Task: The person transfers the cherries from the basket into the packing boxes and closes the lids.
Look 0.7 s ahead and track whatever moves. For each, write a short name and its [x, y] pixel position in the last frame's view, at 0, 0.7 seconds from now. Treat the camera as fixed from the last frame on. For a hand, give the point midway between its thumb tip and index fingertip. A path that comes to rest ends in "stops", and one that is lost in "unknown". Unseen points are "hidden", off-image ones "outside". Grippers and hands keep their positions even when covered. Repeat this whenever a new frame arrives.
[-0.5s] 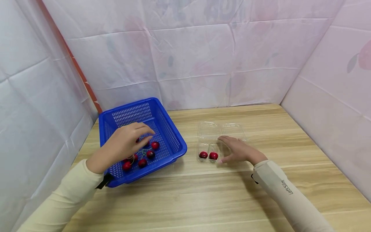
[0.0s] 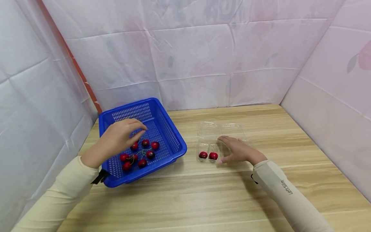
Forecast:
left hand: [149, 133] [145, 124]

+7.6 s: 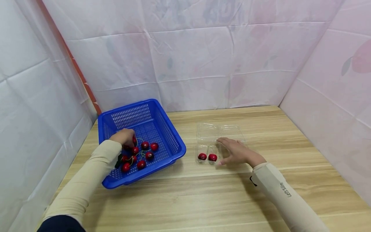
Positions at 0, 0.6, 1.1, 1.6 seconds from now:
pair of red cherries: [133, 141] [130, 136] [133, 133] [136, 131]
left hand: [136, 145] [134, 139] [138, 133] [142, 132]

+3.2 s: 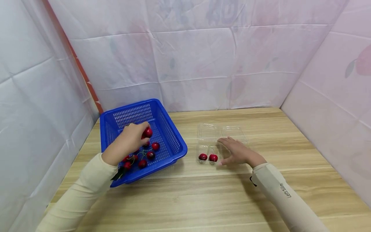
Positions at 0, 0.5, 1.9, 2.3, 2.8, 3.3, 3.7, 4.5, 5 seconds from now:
pair of red cherries: [147, 133] [145, 134] [163, 146] [168, 149] [176, 152] [186, 157] [192, 162] [201, 170] [206, 166]
left hand: [153, 135] [153, 137] [172, 148] [179, 150] [186, 153] [197, 158] [203, 164] [210, 172] [214, 169]

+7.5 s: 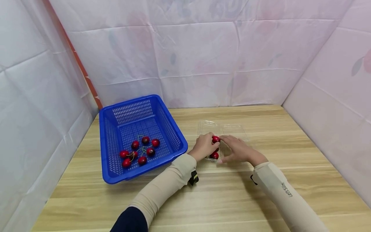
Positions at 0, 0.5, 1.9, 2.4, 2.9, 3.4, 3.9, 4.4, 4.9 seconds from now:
left hand: [223, 143] [222, 141] [225, 145] [232, 154] [236, 179] [225, 190] [213, 193] [203, 191] [196, 178]

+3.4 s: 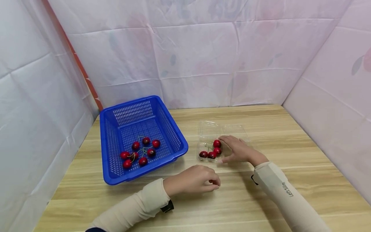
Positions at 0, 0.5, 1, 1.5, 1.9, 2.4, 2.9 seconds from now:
left hand: [225, 190] [213, 193] [204, 191] [196, 178] [190, 166] [180, 147] [172, 133]

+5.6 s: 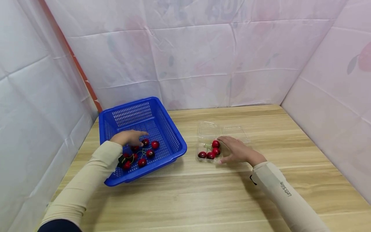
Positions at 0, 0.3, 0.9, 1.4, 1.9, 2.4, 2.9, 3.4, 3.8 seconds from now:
pair of dark red cherries: [142, 144] [142, 144] [144, 143] [143, 144] [144, 143] [146, 143] [148, 141] [149, 137] [150, 135]

